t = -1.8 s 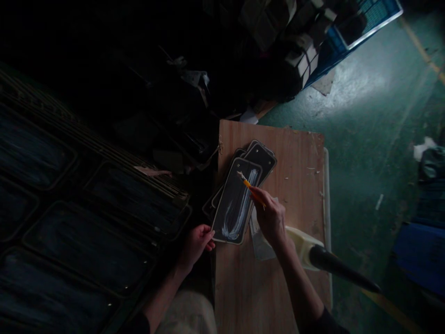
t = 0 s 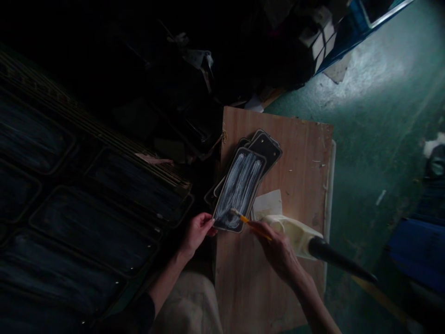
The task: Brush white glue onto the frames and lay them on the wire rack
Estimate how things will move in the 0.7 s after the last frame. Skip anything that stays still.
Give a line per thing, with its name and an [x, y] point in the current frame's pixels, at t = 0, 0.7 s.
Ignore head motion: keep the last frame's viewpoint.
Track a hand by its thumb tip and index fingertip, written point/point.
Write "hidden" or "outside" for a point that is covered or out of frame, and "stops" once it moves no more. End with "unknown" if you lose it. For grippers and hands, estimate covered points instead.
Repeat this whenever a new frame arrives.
yellow-handled glue brush: [248, 223] [240, 245]
right hand: [255, 232]/[249, 224] [247, 255]/[242, 246]

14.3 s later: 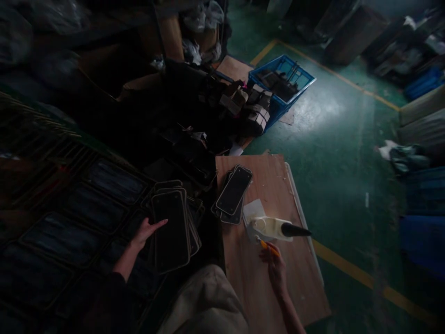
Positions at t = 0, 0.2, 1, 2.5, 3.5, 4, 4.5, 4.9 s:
yellow-handled glue brush: [268, 247] [273, 243] [265, 230] [268, 240] [223, 227] [165, 214] stops
right hand: [270, 250]/[268, 245] [273, 245]/[270, 239] [264, 232]/[262, 227] [269, 237]/[272, 241] [222, 233]/[227, 225] [173, 222]/[167, 219] [174, 221]/[169, 219] [173, 223]/[169, 222]

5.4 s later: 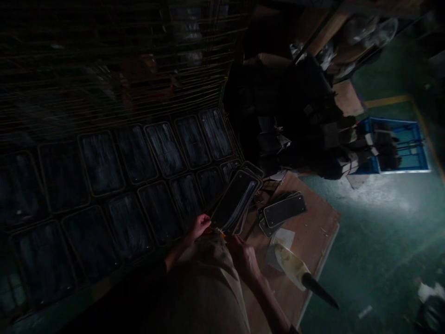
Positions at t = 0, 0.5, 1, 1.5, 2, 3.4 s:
yellow-handled glue brush: [222, 235] [249, 182] [219, 230] [253, 184] [245, 209] [255, 197]
right hand: [230, 245]/[226, 242] [252, 191]/[249, 185] [228, 240]/[223, 238] [258, 194]/[254, 188] [250, 220]/[246, 217] [259, 208]/[255, 203]

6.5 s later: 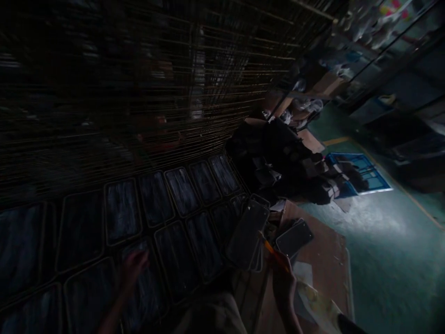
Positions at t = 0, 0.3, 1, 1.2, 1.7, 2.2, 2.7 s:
yellow-handled glue brush: [273, 250] [286, 249] [293, 236] [290, 235] [284, 239] [278, 248] [280, 246]
right hand: [273, 259]/[274, 252] [288, 258]/[289, 251] [296, 243]/[295, 238] [293, 241]/[291, 236] [287, 245]/[286, 239] [280, 254]/[280, 248] [281, 252]/[280, 245]

